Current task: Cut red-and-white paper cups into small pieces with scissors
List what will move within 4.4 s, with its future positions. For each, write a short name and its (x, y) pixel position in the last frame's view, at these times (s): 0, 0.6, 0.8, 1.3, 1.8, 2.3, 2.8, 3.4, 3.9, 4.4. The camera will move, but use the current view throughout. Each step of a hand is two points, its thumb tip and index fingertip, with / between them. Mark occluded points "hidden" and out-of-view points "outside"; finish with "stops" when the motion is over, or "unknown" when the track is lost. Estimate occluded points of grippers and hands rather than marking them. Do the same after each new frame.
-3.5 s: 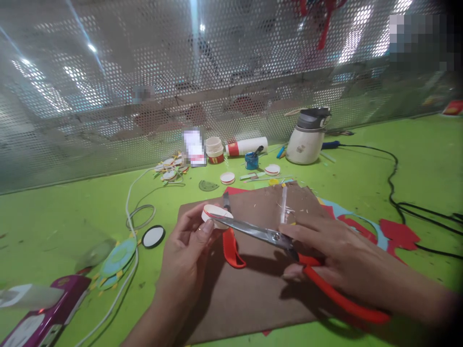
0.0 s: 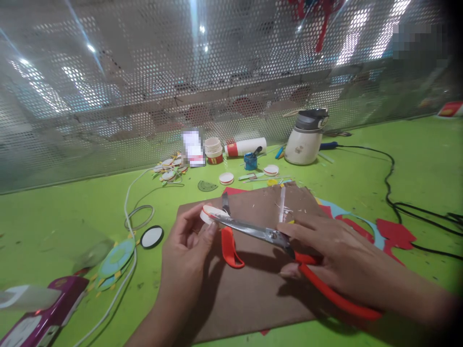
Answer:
large scissors with red and yellow handles: (284, 242) (286, 244) (286, 243) (284, 243) (283, 242) (285, 243) (286, 244) (286, 245) (286, 246) (288, 219)
right hand: (279, 271)/(275, 243) (278, 273)/(274, 243) (278, 271)/(273, 240) (280, 270)/(276, 243) (280, 268)/(274, 240) (280, 269)/(271, 239) (282, 268)/(272, 239) (281, 268)/(275, 243) (281, 264)/(275, 241) (288, 229)/(288, 220)

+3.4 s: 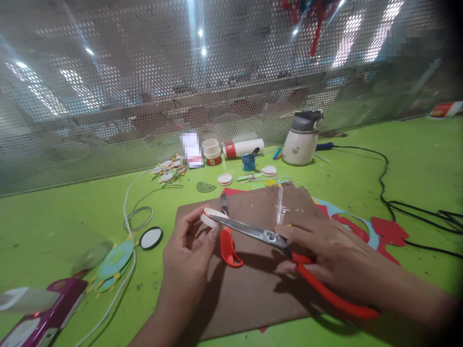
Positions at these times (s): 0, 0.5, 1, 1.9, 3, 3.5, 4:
red-and-white paper cup base: (213, 217) (214, 218) (217, 220) (199, 215) (212, 227) (224, 236) (232, 233)
large scissors with red and yellow handles: (282, 243) (282, 244) (285, 218) (286, 217) (288, 220) stops
left hand: (220, 222)/(210, 209) (221, 222)/(211, 209) (211, 217)/(205, 204) (189, 212)/(199, 204) (229, 234)/(222, 214) (214, 216)/(227, 221) (248, 255)/(237, 213)
right hand: (279, 266)/(273, 242) (278, 262)/(273, 240) (286, 228)/(285, 220) (289, 222)/(283, 212) (233, 247)/(223, 240) (227, 239)/(228, 238) (233, 221)/(231, 222)

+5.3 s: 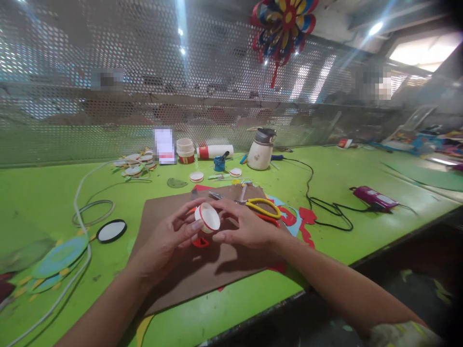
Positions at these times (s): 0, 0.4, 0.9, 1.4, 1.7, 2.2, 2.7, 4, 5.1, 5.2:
red-and-white paper cup base: (208, 218) (210, 219) (205, 217) (195, 210) (182, 204) (172, 201) (166, 201) (177, 206) (173, 207) (169, 206)
large scissors with red and yellow handles: (246, 203) (246, 203) (246, 203) (246, 203) (246, 203) (246, 203) (246, 203) (245, 209) (267, 178) (263, 181)
left hand: (207, 219)/(208, 201) (202, 215)/(208, 204) (202, 215)/(204, 200) (193, 208)/(193, 198) (184, 204)/(181, 192) (179, 198)/(167, 198) (181, 198)/(164, 192) (186, 213)/(173, 195) (171, 200)/(173, 202) (167, 199)/(172, 203)
right hand: (210, 240)/(201, 208) (209, 236)/(204, 211) (207, 241)/(201, 205) (215, 224)/(211, 214) (217, 225)/(210, 220) (216, 230)/(210, 228) (217, 236)/(214, 240) (247, 217)/(242, 205) (256, 181)/(258, 172) (251, 185)/(253, 176)

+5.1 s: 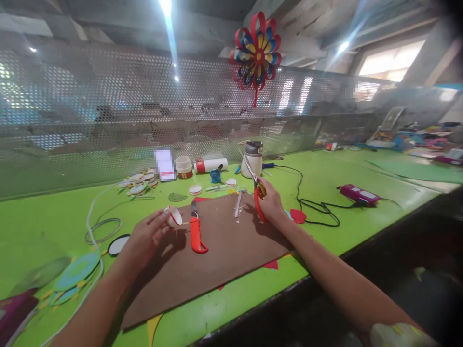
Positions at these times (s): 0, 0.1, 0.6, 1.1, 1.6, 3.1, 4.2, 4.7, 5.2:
red-and-white paper cup base: (175, 217) (171, 216) (165, 214) (170, 216) (164, 214) (174, 218) (178, 217) stops
large scissors with red and yellow handles: (256, 185) (253, 187) (235, 219) (235, 218) (225, 220) (233, 227) stops
left hand: (173, 211)/(175, 213) (169, 210)/(174, 214) (168, 215)/(166, 202) (171, 214)/(171, 205) (169, 221)/(167, 202) (178, 219)/(176, 208) (183, 220)/(183, 207) (184, 221)/(184, 207) (185, 223)/(187, 209)
right hand: (247, 189)/(249, 181) (243, 192)/(245, 184) (229, 229)/(223, 219) (234, 226)/(227, 217) (221, 236)/(217, 222) (232, 244)/(230, 232) stops

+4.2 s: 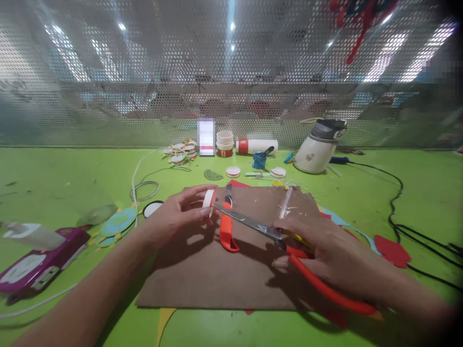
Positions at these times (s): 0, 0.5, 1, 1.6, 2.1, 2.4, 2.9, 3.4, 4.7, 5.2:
right hand: (277, 258)/(271, 238) (276, 263)/(267, 239) (277, 263)/(268, 241) (276, 265)/(269, 244) (278, 268)/(271, 246) (277, 264)/(269, 244) (276, 263)/(269, 241) (275, 267)/(270, 244) (274, 266)/(267, 247) (273, 264)/(268, 248)

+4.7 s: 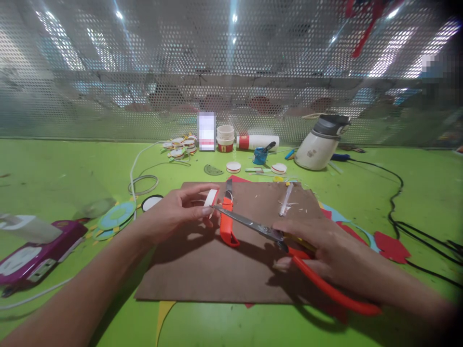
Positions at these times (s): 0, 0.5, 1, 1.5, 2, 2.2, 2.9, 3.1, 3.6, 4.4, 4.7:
right hand: (275, 261)/(268, 242) (274, 258)/(269, 243) (275, 257)/(269, 242) (277, 260)/(270, 245) (277, 265)/(273, 248) (278, 263)/(272, 248) (278, 261)/(270, 245) (279, 260)/(271, 245) (281, 258)/(274, 250) (288, 257)/(279, 257) (290, 257)/(273, 248)

